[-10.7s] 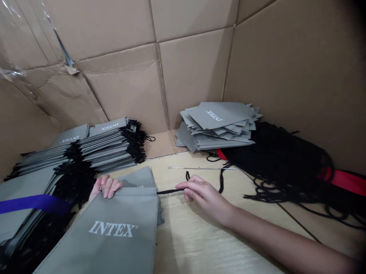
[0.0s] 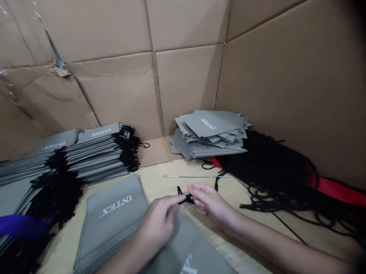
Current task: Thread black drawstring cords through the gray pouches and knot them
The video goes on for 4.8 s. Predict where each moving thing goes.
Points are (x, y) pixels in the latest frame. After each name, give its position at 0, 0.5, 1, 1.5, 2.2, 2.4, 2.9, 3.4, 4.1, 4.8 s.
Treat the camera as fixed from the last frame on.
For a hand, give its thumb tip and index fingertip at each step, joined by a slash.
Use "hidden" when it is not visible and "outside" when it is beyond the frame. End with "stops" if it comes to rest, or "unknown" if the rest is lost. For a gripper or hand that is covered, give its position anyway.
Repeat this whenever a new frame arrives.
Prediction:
gray INTEX pouch: (186, 251) (178, 257) (179, 253) (174, 253) (174, 259) (175, 257) (175, 260) (177, 259) (175, 256) (182, 240)
black pouch drawstring: (188, 199) (187, 202) (187, 204) (186, 205) (183, 205) (182, 203) (184, 205) (185, 204) (188, 209) (192, 214)
left hand: (179, 206)/(188, 197) (189, 206)/(187, 215) (187, 203)/(176, 218) (191, 207)/(184, 213) (187, 208)/(186, 210) (186, 205)/(188, 210) (188, 207)/(186, 216) (187, 207)/(188, 214) (184, 216)/(184, 224) (182, 218)/(184, 233)
right hand: (188, 184)/(195, 196) (181, 208)/(178, 202) (187, 200)/(190, 199) (186, 195)/(178, 201) (185, 198)/(189, 211) (184, 202)/(185, 207) (188, 209)/(188, 210) (188, 208)/(190, 207) (181, 203)/(192, 225) (195, 204)/(205, 219)

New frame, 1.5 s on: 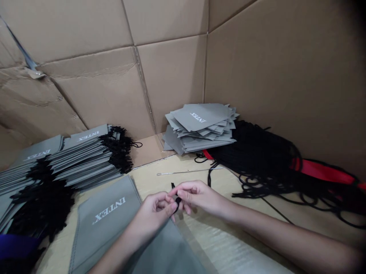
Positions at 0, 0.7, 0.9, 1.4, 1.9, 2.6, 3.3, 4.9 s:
gray INTEX pouch: (167, 251) (168, 257) (169, 255) (169, 258) (172, 256) (170, 253) (176, 237) hidden
black pouch drawstring: (178, 201) (175, 201) (175, 199) (176, 202) (178, 200) (181, 205) (184, 210) hidden
left hand: (182, 203)/(177, 210) (179, 204)/(179, 206) (178, 201)/(181, 205) (180, 203)/(180, 212) (180, 203)/(182, 210) (178, 212)/(178, 219) (175, 215)/(177, 229) unknown
right hand: (177, 192)/(171, 198) (177, 194)/(182, 207) (175, 199)/(178, 203) (181, 205)/(181, 206) (181, 204)/(183, 202) (173, 200)/(186, 221) (186, 199)/(197, 213) unknown

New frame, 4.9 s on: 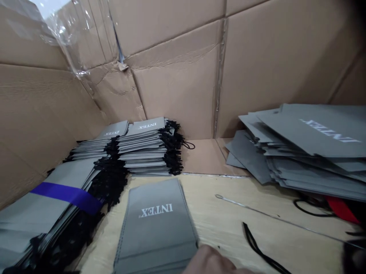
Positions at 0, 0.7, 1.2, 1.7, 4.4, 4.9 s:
black pouch drawstring: hidden (254, 247) (235, 231) (233, 233) outside outside

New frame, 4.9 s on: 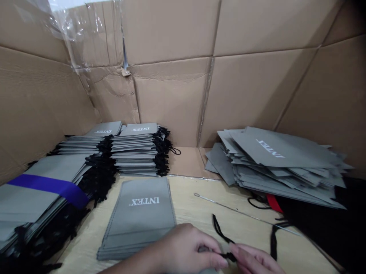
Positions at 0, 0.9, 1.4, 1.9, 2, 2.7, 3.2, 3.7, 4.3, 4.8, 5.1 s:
gray INTEX pouch: (209, 271) outside outside outside outside outside outside outside (194, 199) (197, 198) (202, 198)
black pouch drawstring: (229, 256) (224, 244) (224, 250) (226, 254) (226, 256) (227, 255) (228, 246) (225, 273) (215, 251) (229, 226) (232, 228)
left hand: (226, 265)/(224, 273) (225, 253)/(225, 256) (223, 244)/(228, 251) (222, 251)/(222, 255) (222, 257)/(222, 255) (222, 252)/(218, 269) (221, 249)/(218, 268) outside (159, 185)/(158, 186) (175, 201)/(173, 191) (182, 205)/(180, 194)

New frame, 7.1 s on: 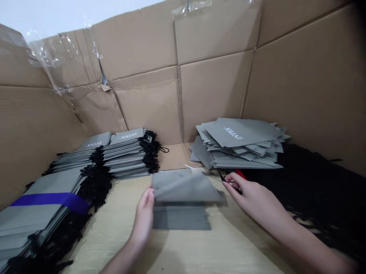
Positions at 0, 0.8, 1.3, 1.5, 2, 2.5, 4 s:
gray INTEX pouch: (183, 187) (149, 194) (147, 197) stops
black pouch drawstring: hidden (168, 207) (171, 211) stops
black cord: (228, 181) (216, 207) (207, 202) (210, 206) (182, 183) (221, 189) (130, 200)
long metal threading needle: (206, 174) (187, 203) (195, 200) (200, 200) (192, 196) (200, 187) (201, 187)
left hand: (149, 191)/(153, 187) (123, 201)/(133, 193) (205, 197)/(204, 201) (192, 192)/(191, 199) (129, 157)/(132, 161) (139, 164)/(138, 170) (174, 179)/(173, 178)
right hand: (225, 183)/(226, 184) (209, 201)/(207, 203) (210, 206)/(208, 214) (213, 201)/(216, 212) (210, 199)/(215, 208) (217, 189)/(218, 200) (223, 193)/(220, 197)

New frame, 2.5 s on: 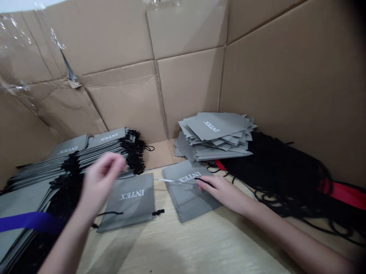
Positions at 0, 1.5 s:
black cord: (203, 181) (111, 208)
left hand: (115, 169)/(116, 174) (158, 178)/(157, 177)

